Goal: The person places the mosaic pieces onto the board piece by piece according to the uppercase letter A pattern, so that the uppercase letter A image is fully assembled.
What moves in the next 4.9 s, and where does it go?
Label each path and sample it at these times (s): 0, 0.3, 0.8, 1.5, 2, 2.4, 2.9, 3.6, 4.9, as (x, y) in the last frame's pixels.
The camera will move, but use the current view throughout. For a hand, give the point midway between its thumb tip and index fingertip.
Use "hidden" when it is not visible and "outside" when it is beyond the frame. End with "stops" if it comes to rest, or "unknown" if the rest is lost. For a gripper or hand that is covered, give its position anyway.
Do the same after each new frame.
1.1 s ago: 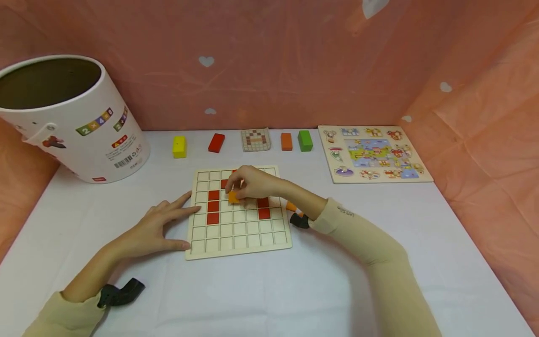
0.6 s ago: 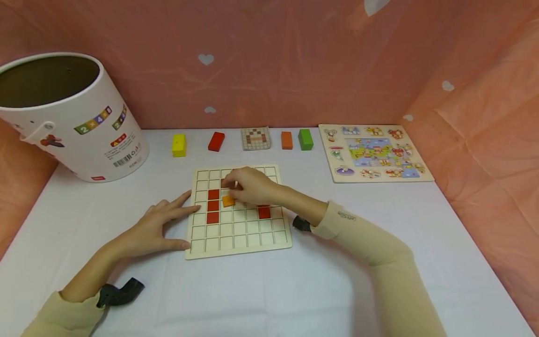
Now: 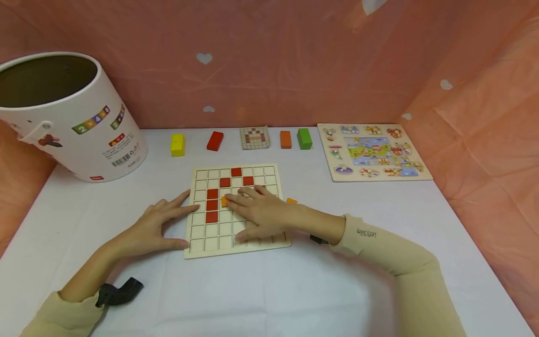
orange square mosaic tile: (291, 202) (291, 202) (292, 203) (292, 204) (275, 191) (243, 198) (237, 202) stops
right hand: (225, 220) (224, 225) (257, 190) (288, 206) (268, 197) (236, 197) (231, 200) (234, 199) (298, 217)

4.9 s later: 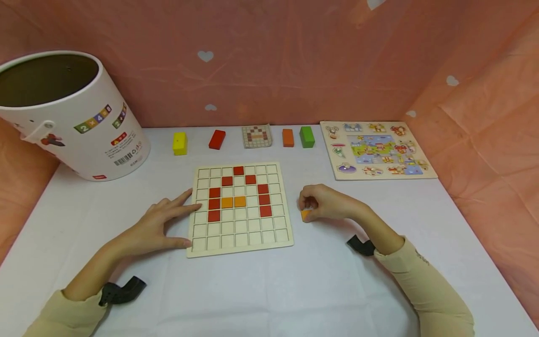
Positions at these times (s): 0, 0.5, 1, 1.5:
orange square mosaic tile: (306, 214) (290, 206) (252, 198) (251, 200)
right hand: (301, 216) (284, 205) (246, 196) (245, 199)

